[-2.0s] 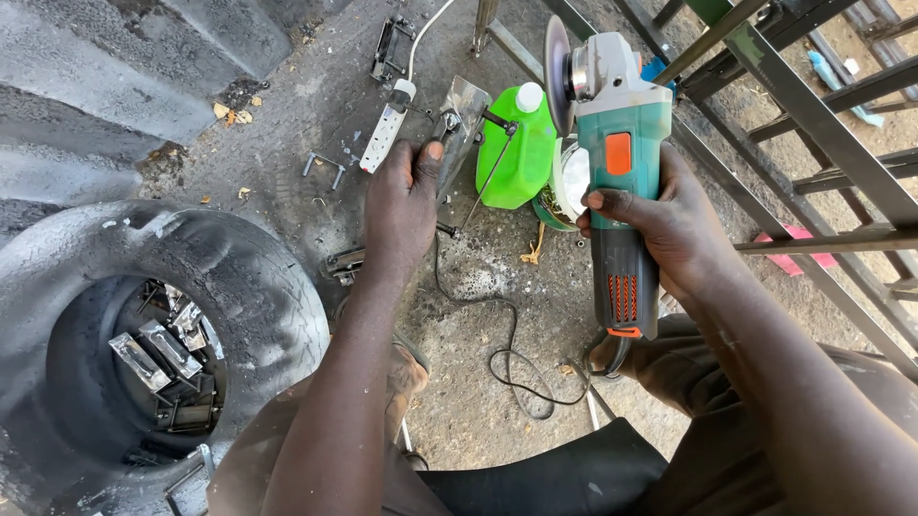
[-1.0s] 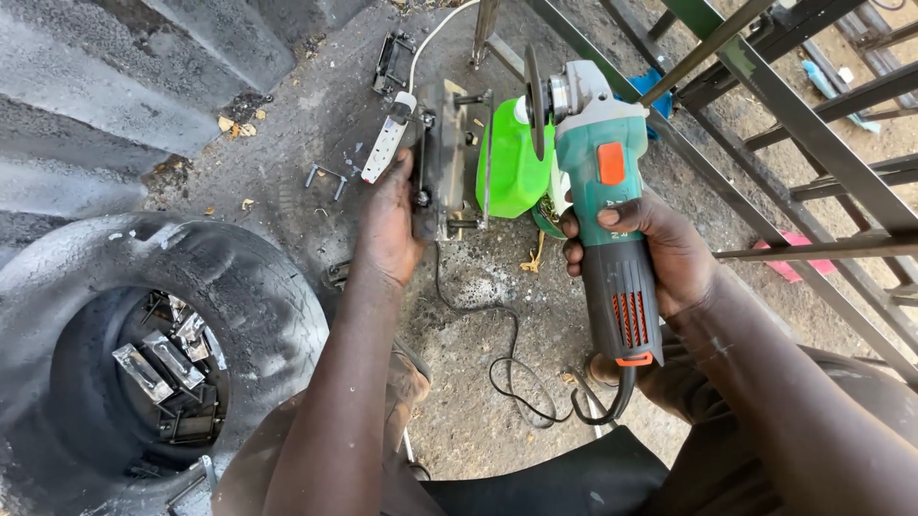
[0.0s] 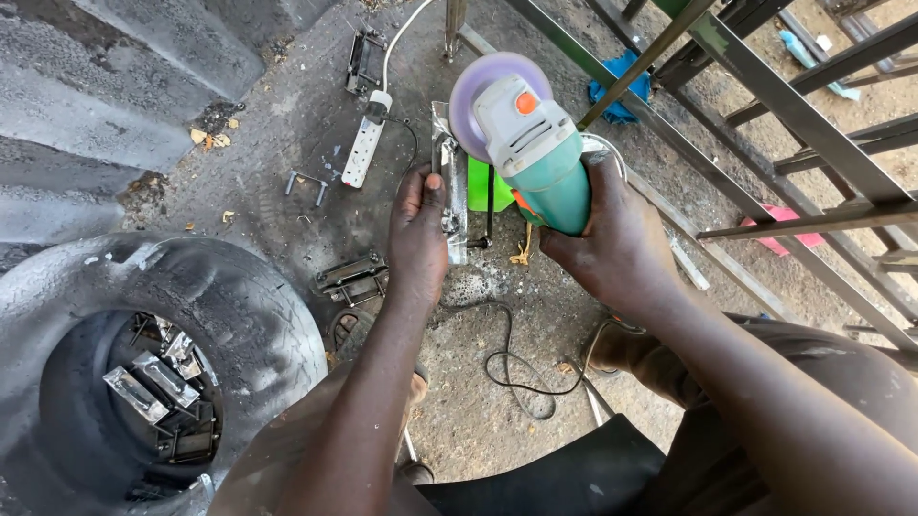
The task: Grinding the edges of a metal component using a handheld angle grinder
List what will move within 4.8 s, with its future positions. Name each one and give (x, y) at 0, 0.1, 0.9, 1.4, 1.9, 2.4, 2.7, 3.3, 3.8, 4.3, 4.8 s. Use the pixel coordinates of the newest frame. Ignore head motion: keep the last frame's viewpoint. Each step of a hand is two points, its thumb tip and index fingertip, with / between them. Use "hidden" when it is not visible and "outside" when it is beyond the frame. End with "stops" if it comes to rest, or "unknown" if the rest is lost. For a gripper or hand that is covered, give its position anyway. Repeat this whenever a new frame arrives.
welded metal latch bracket: (452, 183) (450, 184) (452, 187) (461, 202) (438, 183) (438, 180) (446, 183) (442, 181) (438, 176) (458, 207) (453, 196)
left hand: (430, 178)/(451, 172) (430, 179)/(451, 174) (433, 185)/(448, 170) (443, 183)/(463, 170) (409, 181)/(426, 167) (410, 179)/(428, 165) (418, 176)/(435, 161) (413, 173)/(431, 162) (413, 168)/(426, 153) (445, 179)/(463, 208) (431, 177)/(431, 221)

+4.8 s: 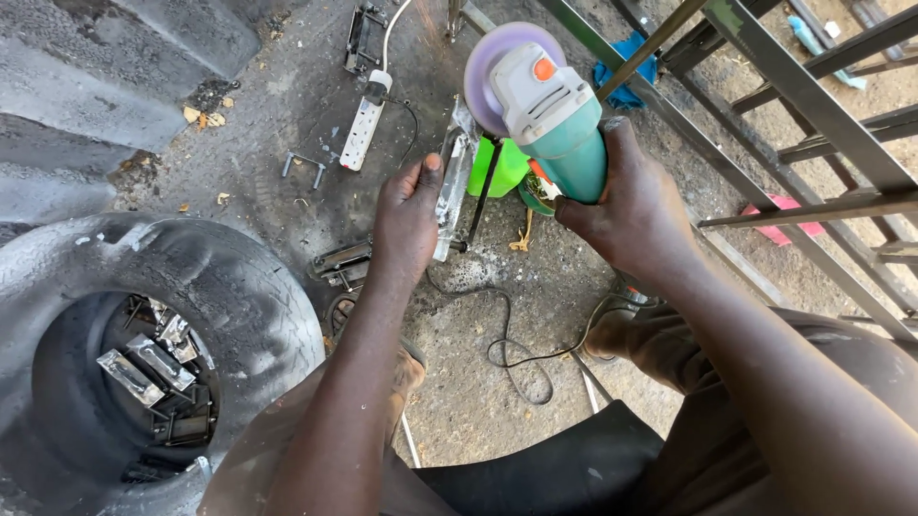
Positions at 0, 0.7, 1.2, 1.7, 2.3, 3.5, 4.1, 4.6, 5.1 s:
teal angle grinder: (559, 136) (600, 150) (596, 154) (586, 162) (583, 192) (593, 201) (599, 197) (585, 193) (565, 167)
welded metal latch bracket: (456, 178) (416, 157) (394, 175) (389, 233) (419, 304) (439, 335) (427, 302) (435, 291) (429, 193)
left hand: (434, 158)/(433, 204) (428, 163)/(417, 151) (398, 181)/(373, 173) (385, 224)/(360, 220) (419, 323)/(409, 328) (448, 336)/(439, 340) (425, 281)/(431, 275) (434, 295)/(444, 289) (438, 216)/(425, 199)
right hand: (558, 210)/(599, 156) (570, 178)/(610, 130) (567, 183)/(596, 145) (551, 187)/(577, 152) (559, 221)/(573, 182) (570, 241)/(582, 195) (570, 234)/(582, 192) (555, 232)/(569, 187) (550, 233)/(588, 169)

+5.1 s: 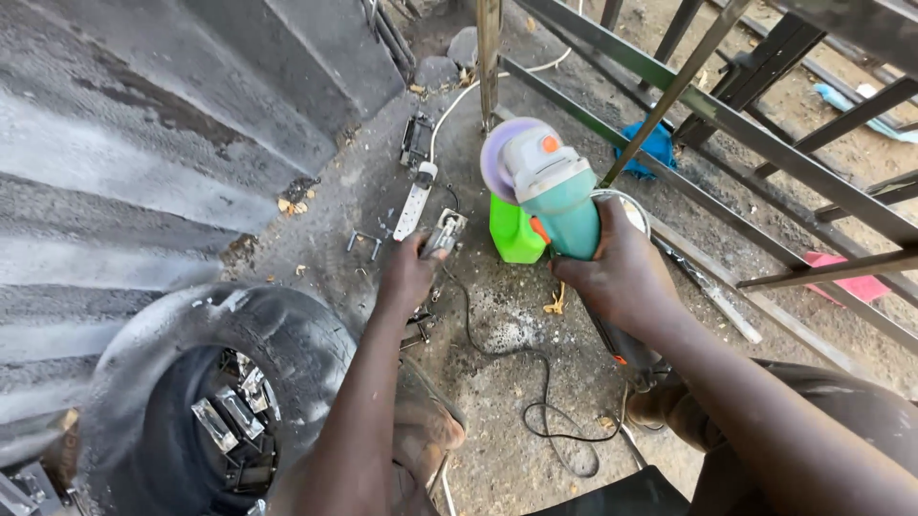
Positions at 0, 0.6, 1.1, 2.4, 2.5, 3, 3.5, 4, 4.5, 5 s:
teal angle grinder: (559, 212) (534, 214) (531, 226) (533, 230) (532, 231) (535, 232) (533, 231) (530, 240) (526, 249) (526, 258)
welded metal latch bracket: (442, 238) (434, 215) (432, 222) (430, 218) (429, 218) (428, 217) (428, 214) (421, 210) (420, 202) (417, 200)
left hand: (449, 259)/(438, 244) (427, 242)/(426, 224) (422, 242)/(423, 224) (422, 240)/(419, 217) (421, 239)/(419, 217) (419, 238)/(418, 216) (418, 236)/(418, 215) (418, 228)/(411, 210) (388, 183)/(413, 243) (379, 180)/(406, 242)
right hand: (546, 272)/(582, 214) (547, 274)/(566, 222) (551, 286)/(568, 228) (552, 291)/(568, 232) (554, 293)/(568, 234) (553, 291)/(569, 234) (552, 291)/(568, 235) (546, 301)/(559, 244) (540, 311)/(550, 248) (533, 317)/(542, 255)

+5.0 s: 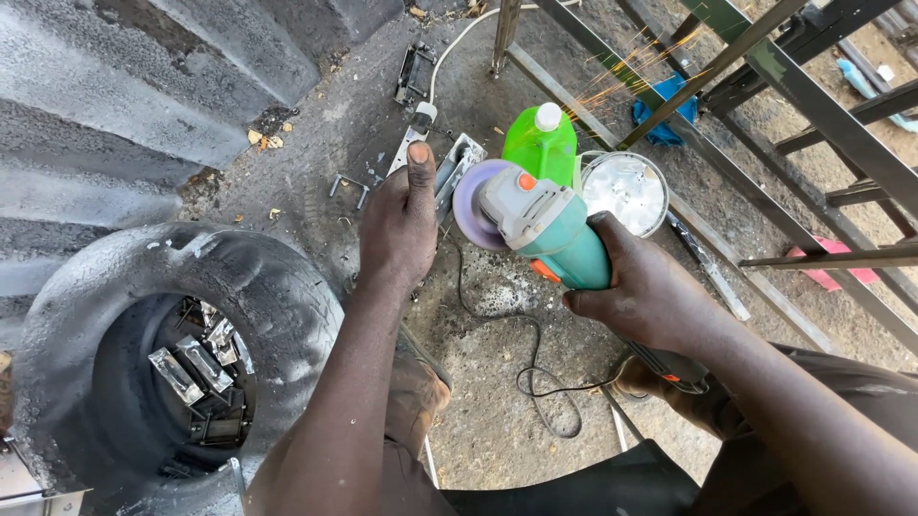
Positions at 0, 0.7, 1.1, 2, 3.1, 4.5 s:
teal angle grinder: (562, 239) (601, 194) (607, 183) (544, 224) (544, 228) (541, 242)
welded metal latch bracket: (455, 172) (454, 197) (469, 210) (424, 182) (424, 188) (359, 161)
left hand: (417, 147)/(438, 216) (419, 158)/(428, 160) (452, 167)/(469, 174) (394, 157)/(411, 153) (395, 170)/(409, 160) (336, 124)/(339, 150)
right hand: (567, 301)/(578, 238) (578, 258)/(615, 190) (596, 248)/(630, 198) (558, 294)/(575, 225) (562, 296)/(578, 228) (552, 310)/(568, 244)

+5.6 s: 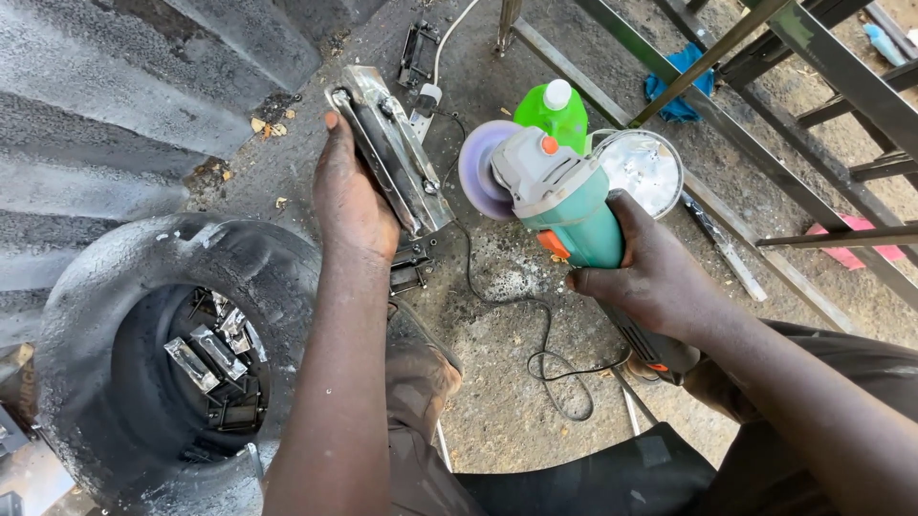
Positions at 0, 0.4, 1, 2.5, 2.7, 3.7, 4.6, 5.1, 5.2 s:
teal angle grinder: (571, 218) (562, 220) (567, 216) (578, 245) (583, 237) (590, 252) (564, 248) (593, 221) (596, 220)
welded metal latch bracket: (392, 151) (426, 173) (445, 185) (438, 167) (445, 171) (446, 178) (427, 166) (415, 165) (416, 162)
left hand: (329, 113)/(360, 111) (385, 141)/(408, 146) (413, 152)/(422, 158) (396, 127)/(416, 129) (395, 129)/(415, 130) (407, 137)/(423, 127) (373, 123)/(394, 129) (368, 121)/(384, 121) (365, 121)/(382, 120)
right hand: (564, 283)/(584, 218) (551, 285)/(568, 219) (567, 279)/(582, 213) (571, 291)/(558, 231) (571, 288)/(558, 229) (578, 276)/(557, 243) (561, 298)/(555, 243) (571, 260)/(577, 212) (575, 258)/(580, 209)

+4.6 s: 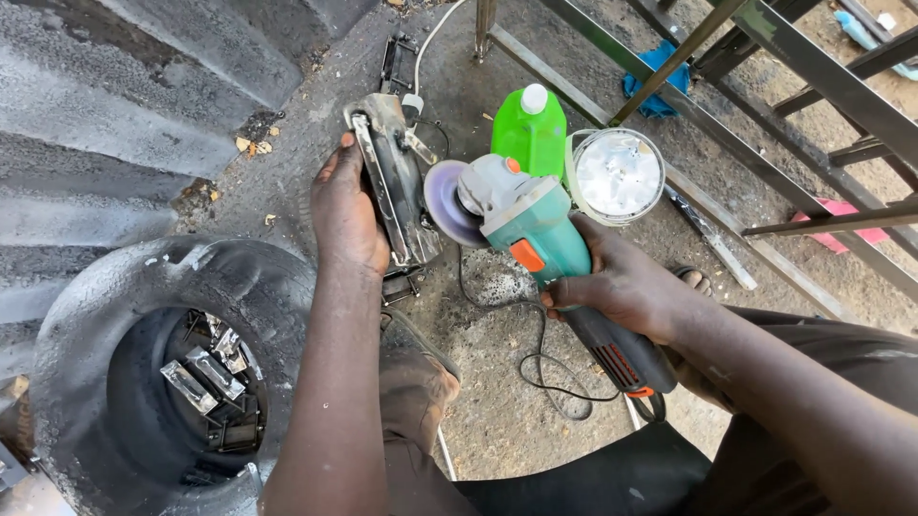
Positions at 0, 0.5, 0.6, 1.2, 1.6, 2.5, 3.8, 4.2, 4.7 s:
teal angle grinder: (545, 251) (571, 222) (574, 222) (540, 243) (540, 249) (538, 255) (598, 201) (604, 214) (628, 212)
welded metal latch bracket: (393, 181) (389, 177) (388, 175) (373, 174) (372, 174) (370, 173) (526, 228) stops
dark metal latch bracket: (399, 285) (399, 285) (399, 285) (399, 285) (399, 285) (399, 285) (399, 285) (376, 270) (385, 271)
left hand: (348, 137)/(370, 141) (344, 135)/(360, 134) (341, 135)/(358, 133) (328, 142)/(344, 137) (332, 138)/(346, 133) (325, 136)/(341, 133) (497, 257)/(506, 262) (411, 278)/(389, 263) (403, 275)/(392, 270)
right hand: (543, 300)/(536, 246) (551, 262)/(556, 214) (555, 261)/(558, 211) (525, 303)/(538, 239) (529, 308)/(537, 241) (526, 315)/(536, 250) (589, 183)/(577, 187) (599, 199)/(587, 212) (622, 199)/(605, 206)

